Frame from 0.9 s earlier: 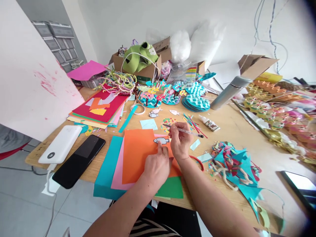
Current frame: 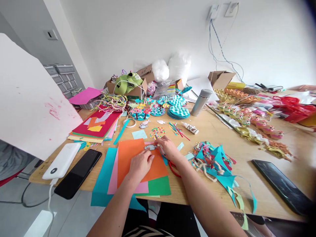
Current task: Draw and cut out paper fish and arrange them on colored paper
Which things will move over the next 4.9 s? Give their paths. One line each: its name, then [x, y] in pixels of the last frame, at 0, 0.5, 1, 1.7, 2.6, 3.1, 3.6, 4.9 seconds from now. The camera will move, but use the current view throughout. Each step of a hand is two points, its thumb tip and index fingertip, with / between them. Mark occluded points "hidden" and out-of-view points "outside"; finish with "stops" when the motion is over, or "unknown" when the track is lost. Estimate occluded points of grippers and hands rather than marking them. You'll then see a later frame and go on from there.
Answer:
white pen: [157, 139] [160, 140] [175, 134] hidden [177, 139] [175, 141] stops
small paper fish cutout: [150, 147] [151, 146] [161, 129] [161, 121] stops
orange paper sheet: [140, 160] [140, 160] [140, 160] [140, 160] [140, 160] [140, 160] [139, 162] [147, 143]
red-handled scissors: [173, 167] [173, 167] [173, 167] [173, 167] [173, 167] [173, 165] [176, 157] [181, 141]
left hand: [152, 156]/[152, 156] [153, 156]/[152, 160] [150, 153]/[151, 154] [140, 151]/[144, 158] [157, 178]/[155, 169] [147, 177]/[154, 174] [150, 180]/[150, 176] [165, 193]/[163, 188]
right hand: [158, 147]/[154, 146] [159, 147]/[155, 146] [166, 132]/[165, 131] [164, 121]/[163, 118] [177, 139]/[171, 137] [181, 165]/[174, 164] [175, 157]/[172, 155] [167, 141]/[166, 139]

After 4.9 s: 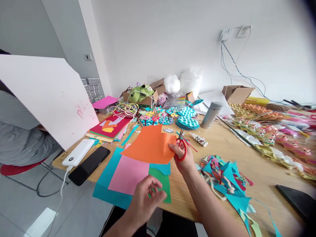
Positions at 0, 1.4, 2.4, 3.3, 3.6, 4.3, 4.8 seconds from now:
orange paper sheet: [151, 145] [137, 125] [133, 124] [134, 124] [134, 124] [136, 124] [141, 127]
red-handled scissors: [181, 145] [166, 149] [170, 181] [169, 182] [168, 182] [168, 182] [171, 176]
left hand: [162, 191]/[161, 190] [135, 131]/[132, 125] [132, 132]/[132, 125] [133, 132]/[132, 125] [133, 132]/[132, 126] [134, 132]/[133, 126] [137, 134]/[135, 127]
right hand: [169, 145]/[169, 143] [162, 148]/[165, 148] [174, 183]/[174, 185] [164, 169]/[163, 171] [167, 164]/[164, 166] [197, 168]/[197, 165] [179, 179]/[180, 185]

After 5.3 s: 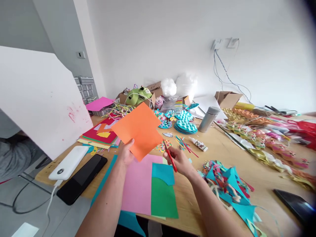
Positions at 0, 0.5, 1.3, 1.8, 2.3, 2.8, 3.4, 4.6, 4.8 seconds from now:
orange paper sheet: [138, 130] [141, 131] [143, 133] [142, 134] [144, 135] [144, 135] [145, 135] [147, 136] [147, 136]
left hand: [136, 138]/[134, 131] [137, 139]/[135, 131] [139, 140]/[137, 132] [139, 140]/[137, 132] [141, 141]/[139, 133] [141, 141]/[140, 133] [141, 141]/[140, 134] [144, 145]/[144, 136] [145, 146]/[144, 136]
right hand: [161, 155]/[170, 159] [160, 160]/[170, 166] stops

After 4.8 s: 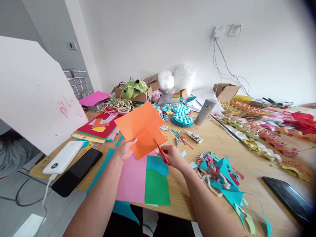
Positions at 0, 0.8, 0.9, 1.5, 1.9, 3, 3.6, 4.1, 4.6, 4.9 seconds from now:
left hand: [138, 139]/[138, 130] [140, 140]/[139, 132] [140, 140]/[139, 132] [140, 140]/[139, 130] [139, 139]/[139, 130] [143, 142]/[141, 133] [143, 143]/[142, 134] stops

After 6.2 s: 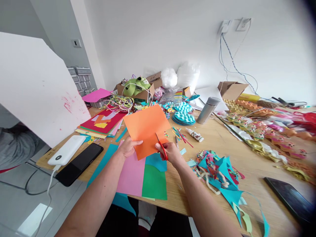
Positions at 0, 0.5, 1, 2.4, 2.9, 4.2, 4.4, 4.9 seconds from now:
orange paper sheet: [147, 130] [148, 130] [140, 126] [144, 128] [144, 130] [147, 135] stops
red-handled scissors: [162, 147] [162, 147] [168, 153] [170, 146] [171, 147] [175, 150] [175, 150] [180, 150]
left hand: [144, 142]/[144, 132] [144, 141]/[144, 132] [137, 135]/[136, 127] [138, 137]/[139, 131] [138, 138]/[138, 131] [137, 141]/[138, 132] stops
right hand: [153, 144]/[159, 154] [152, 144]/[161, 154] [162, 155]/[166, 159] [162, 149]/[170, 152] [162, 148]/[170, 152] [166, 154]/[176, 157] [165, 154]/[179, 155] [175, 160]/[188, 158]

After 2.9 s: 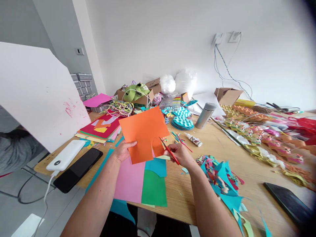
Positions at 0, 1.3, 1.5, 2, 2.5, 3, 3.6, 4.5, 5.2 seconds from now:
orange paper sheet: [144, 134] [146, 140] stops
red-handled scissors: [170, 151] [174, 155] [174, 154] [180, 155] [178, 148] [175, 147] [177, 148] [177, 150] [170, 152]
right hand: [161, 153]/[169, 157] [165, 159]/[175, 162] [165, 159]/[178, 160] [174, 165]/[187, 163] [169, 155]/[185, 158] [165, 154]/[181, 156] [168, 156]/[180, 159] [166, 157]/[182, 161] [158, 152]/[170, 167]

